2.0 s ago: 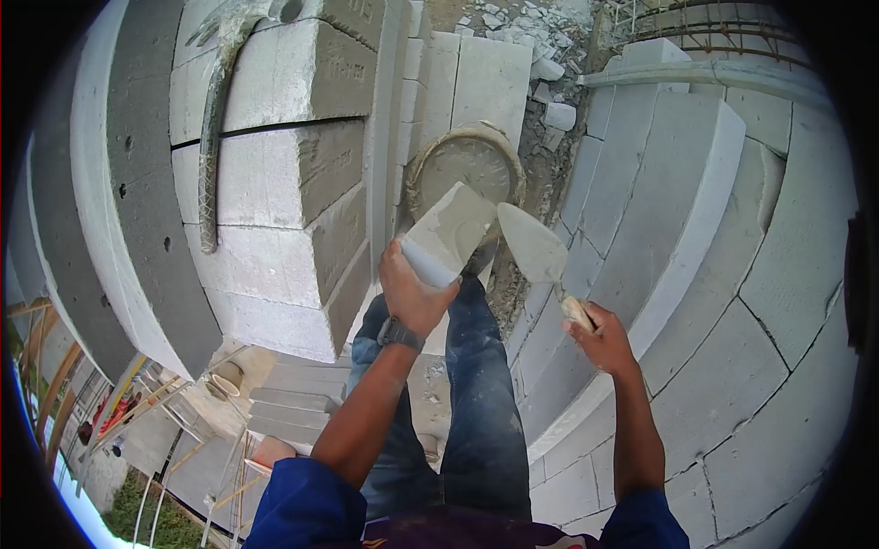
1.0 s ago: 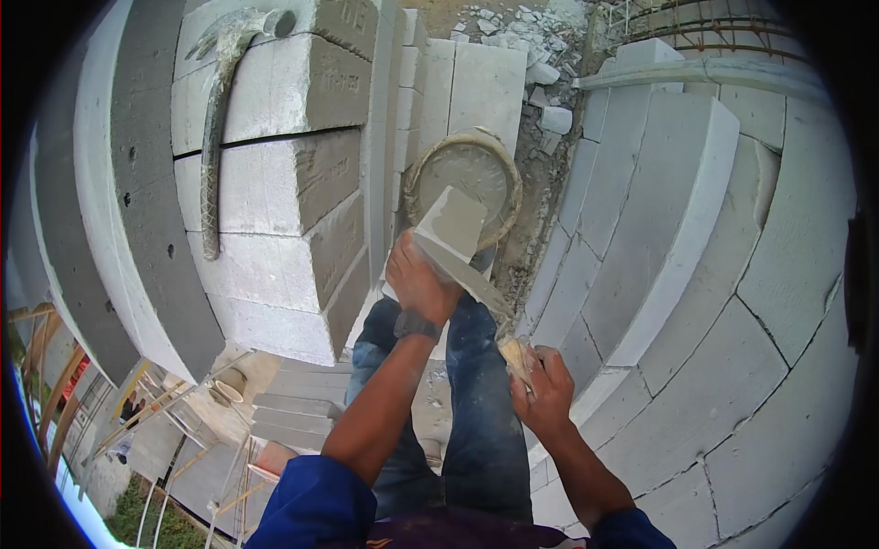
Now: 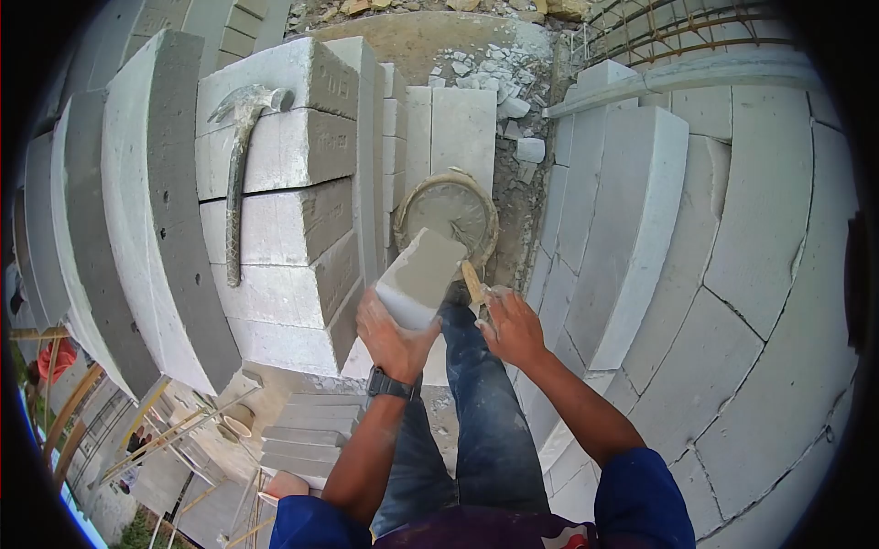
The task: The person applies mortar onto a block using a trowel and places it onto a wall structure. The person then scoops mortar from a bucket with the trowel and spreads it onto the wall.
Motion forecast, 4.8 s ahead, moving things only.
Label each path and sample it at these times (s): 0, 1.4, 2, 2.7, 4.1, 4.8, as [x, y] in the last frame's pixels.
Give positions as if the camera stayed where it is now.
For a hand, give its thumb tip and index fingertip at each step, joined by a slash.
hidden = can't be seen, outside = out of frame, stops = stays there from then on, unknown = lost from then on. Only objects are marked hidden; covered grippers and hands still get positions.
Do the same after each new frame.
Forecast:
small white concrete block: [420, 277] outside [735, 195] [766, 135] [701, 57] [690, 62]
left hand: [433, 320]/[373, 284] outside [337, 279]/[258, 228] [342, 125]/[322, 66] [339, 119]/[323, 71] [339, 118]/[323, 72]
right hand: [483, 325]/[486, 294] outside [736, 286]/[791, 180] [771, 139]/[808, 147] [708, 61]/[743, 63] [693, 59]/[730, 65]

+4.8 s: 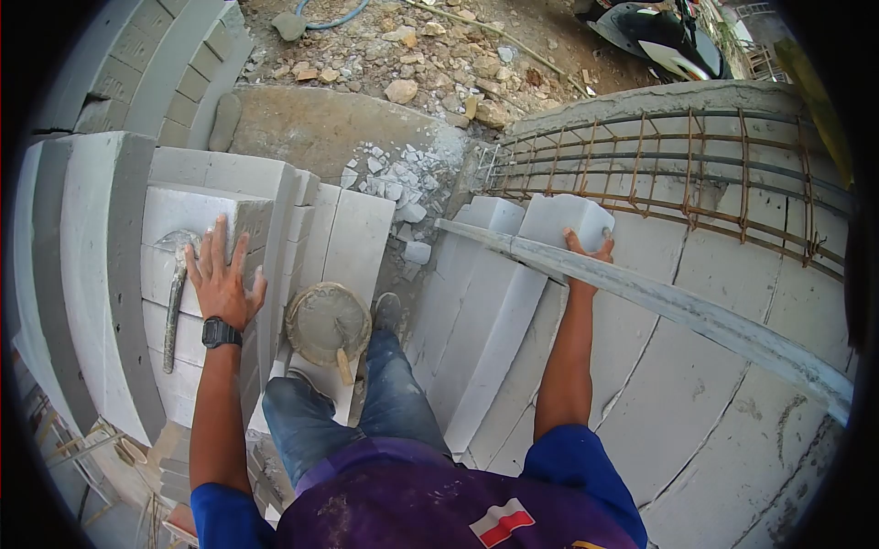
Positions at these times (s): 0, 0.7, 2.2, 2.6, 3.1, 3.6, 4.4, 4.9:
small white concrete block: [563, 231] [542, 222] [529, 220] stops
right hand: [565, 231]/[607, 231] [541, 226]/[582, 228] [526, 225]/[565, 222] [525, 226]/[564, 222] [531, 215]/[568, 219] [524, 221]/[567, 207] stops

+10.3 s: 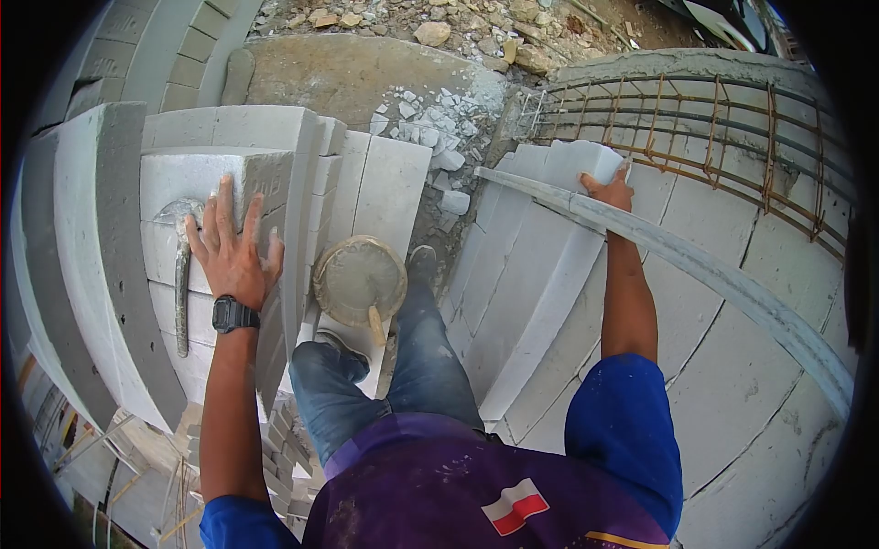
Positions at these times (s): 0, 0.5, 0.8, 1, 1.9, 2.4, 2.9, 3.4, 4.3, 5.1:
right hand: [581, 178]/[629, 167] [580, 176]/[628, 168] [581, 177]/[629, 166] [579, 176]/[629, 167] [579, 175]/[628, 169] [555, 258]/[570, 248] [507, 194]/[530, 174] [514, 194]/[524, 178] [515, 165]/[531, 144] [537, 180]/[543, 152]

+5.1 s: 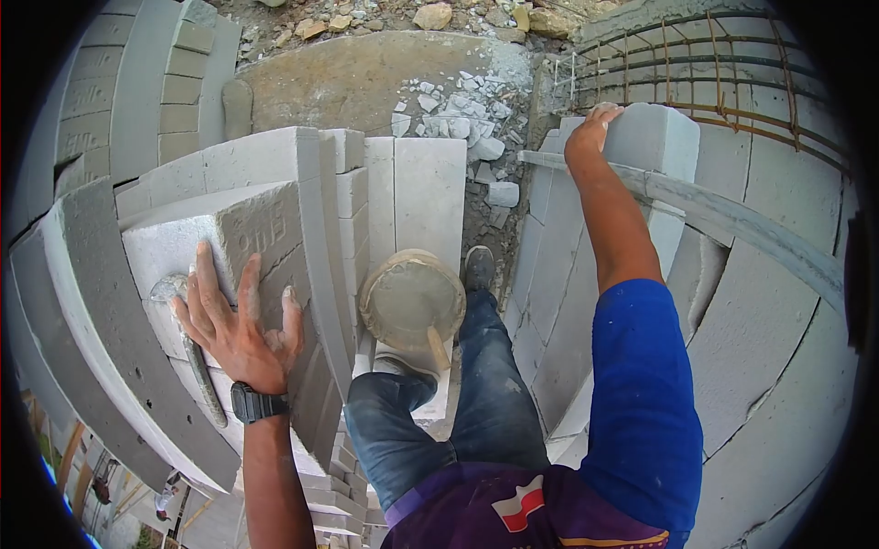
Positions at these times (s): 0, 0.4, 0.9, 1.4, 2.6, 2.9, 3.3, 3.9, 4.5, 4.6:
left hand: [275, 302]/[257, 258] [276, 302]/[257, 260] [278, 302]/[256, 265] [279, 306]/[257, 270] [662, 229]/[620, 210] [660, 209]/[611, 203] [661, 209]/[609, 201] [328, 418]/[277, 403] [286, 409]/[237, 386] [288, 406]/[238, 384]
right hand: [594, 159]/[594, 124] [585, 167]/[593, 121] [507, 191]/[526, 157] [602, 269]/[616, 249] [646, 298]/[670, 276] [641, 296]/[665, 276] [639, 295]/[665, 274] [628, 287]/[659, 271] [434, 387]/[454, 375] [427, 377]/[450, 366]

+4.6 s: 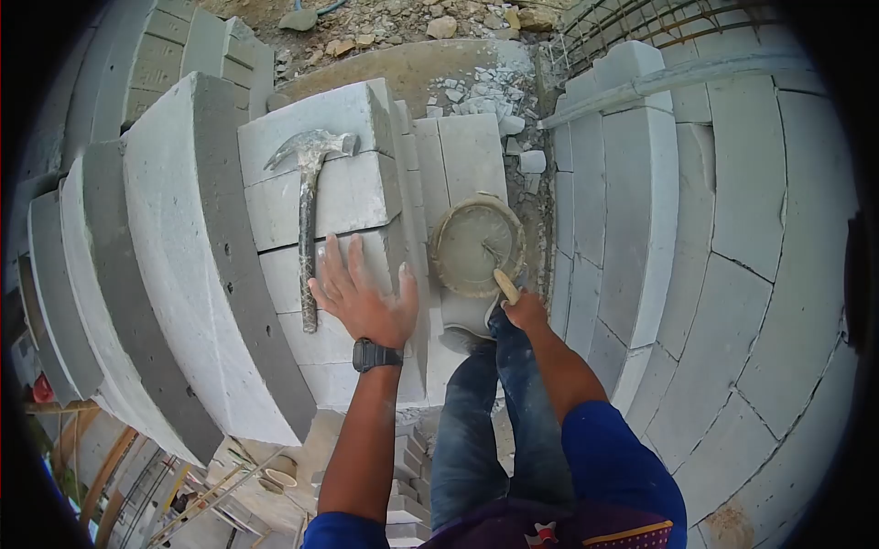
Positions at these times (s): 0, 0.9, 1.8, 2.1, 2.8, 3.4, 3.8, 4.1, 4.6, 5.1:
wooden-handled trowel: [497, 269] [490, 282] [489, 335] [483, 280] [480, 305] [506, 348] [477, 305] [485, 334] [458, 469] [455, 510]
left hand: [399, 273]/[355, 236] [412, 269]/[367, 237] [411, 265]/[353, 234] [409, 263]/[351, 231] [413, 265]/[360, 235] [412, 265]/[355, 233] [415, 263]/[355, 232] [416, 259]/[351, 227] [487, 346]/[473, 312] [515, 493]/[518, 482]
right hand: [504, 304]/[523, 294] [501, 326]/[513, 313] [488, 376]/[499, 367] [487, 317]/[482, 323] [490, 343]/[501, 339] [503, 387]/[513, 380] [474, 352]/[483, 347] [481, 386]/[485, 382] [462, 488]/[460, 488] [454, 531]/[448, 528]

